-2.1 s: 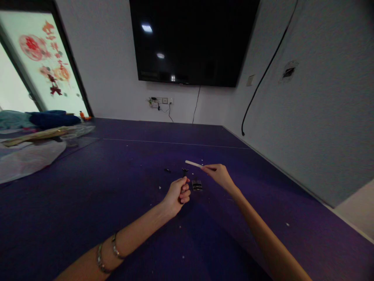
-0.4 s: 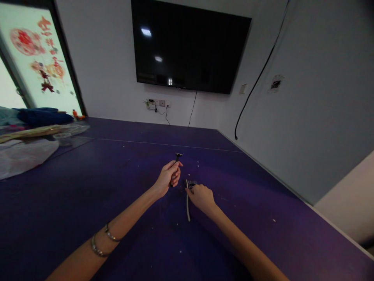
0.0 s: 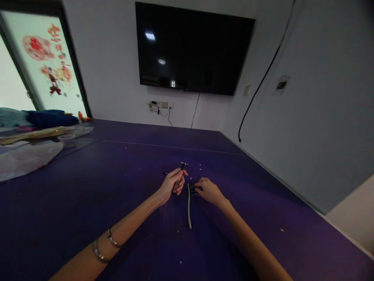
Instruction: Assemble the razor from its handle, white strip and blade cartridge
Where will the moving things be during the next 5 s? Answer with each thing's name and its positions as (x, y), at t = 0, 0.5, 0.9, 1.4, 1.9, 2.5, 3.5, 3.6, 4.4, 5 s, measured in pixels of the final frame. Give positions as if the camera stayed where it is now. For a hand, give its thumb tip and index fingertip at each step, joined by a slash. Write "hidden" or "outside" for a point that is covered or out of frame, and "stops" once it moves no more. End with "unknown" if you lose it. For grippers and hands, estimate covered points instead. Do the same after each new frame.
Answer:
black and silver razor handle: (178, 179) (178, 180) (177, 180) (176, 180) (176, 182) (187, 186) stops
dark blade cartridge: (194, 185) (193, 185) (194, 181) (193, 178) (191, 174) (191, 171) stops
left hand: (184, 172)/(186, 176) (184, 173)/(186, 177) (183, 173)/(186, 177) (182, 173)/(183, 176) (178, 174)/(182, 176) (190, 187)/(190, 186) (191, 187)/(189, 186) (191, 187)/(189, 186) (191, 187)/(190, 186) (192, 185)/(191, 183)
right hand: (197, 188)/(194, 187) (197, 189)/(194, 190) (198, 182)/(194, 183) (198, 179)/(193, 176) (197, 175)/(193, 172) stops

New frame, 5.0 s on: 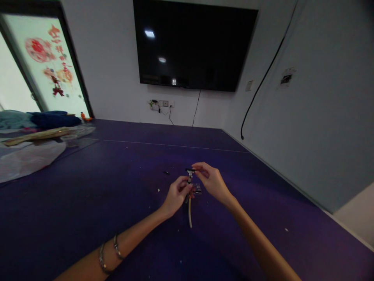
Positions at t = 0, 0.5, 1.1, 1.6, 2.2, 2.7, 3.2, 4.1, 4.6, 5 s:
black and silver razor handle: (188, 186) (179, 173) (182, 179) (182, 195) (179, 198) (181, 200) stops
dark blade cartridge: (191, 169) (176, 158) (180, 163) (183, 184) stops
dark blade cartridge: (166, 173) (166, 173) (166, 173) (166, 173) (166, 173) (166, 173) (166, 172) (174, 170) (191, 173) (193, 171)
left hand: (193, 184)/(192, 182) (185, 170)/(182, 167) (186, 171)/(183, 172) (158, 156)/(162, 160) (158, 156)/(161, 157) (160, 162)/(160, 161) (166, 175)/(166, 170) (175, 173)/(175, 166) (190, 180)/(194, 166) (191, 179)/(194, 165)
right hand: (198, 172)/(192, 168) (186, 184)/(189, 185) (184, 185)/(186, 188) (184, 194)/(187, 204) (182, 199)/(183, 204) (194, 187)/(193, 188) (201, 194)/(195, 182) (200, 179)/(197, 173) (197, 172)/(194, 171) (196, 171)/(194, 166)

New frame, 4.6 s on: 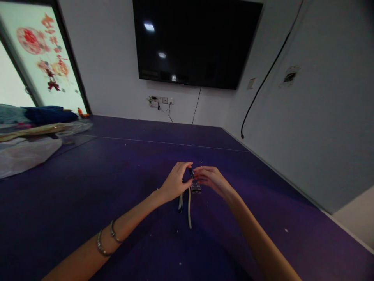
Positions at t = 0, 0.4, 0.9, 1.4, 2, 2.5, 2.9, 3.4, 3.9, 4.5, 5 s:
dark blade cartridge: (191, 173) (193, 171) (192, 169) (190, 171) (199, 180) (197, 185) stops
left hand: (190, 180)/(195, 165) (191, 179)/(194, 165) (191, 173)/(192, 177) (186, 170)/(187, 173) (196, 195)/(196, 183) (195, 194)/(196, 183) (195, 194)/(197, 185) (195, 195)/(197, 189) (195, 193)/(197, 191) (187, 191)/(185, 191) (184, 201)/(178, 203)
right hand: (198, 172)/(194, 171) (196, 171)/(194, 166) (194, 168)/(195, 164) (194, 173)/(194, 174) (204, 180)/(202, 181) (202, 185)/(199, 185) (201, 185)/(197, 186) (201, 186)/(197, 187) (202, 183)/(200, 182) (206, 179)/(204, 179) (205, 180)/(203, 180)

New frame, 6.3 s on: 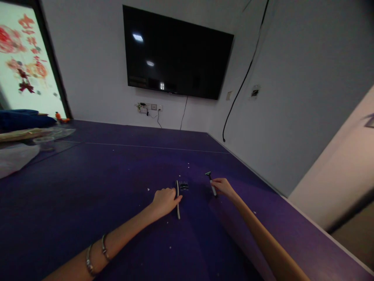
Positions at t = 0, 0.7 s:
black and silver razor handle: (213, 186) (223, 191)
dark blade cartridge: (208, 173) (215, 180)
right hand: (211, 183)/(210, 186) (222, 189)/(220, 190)

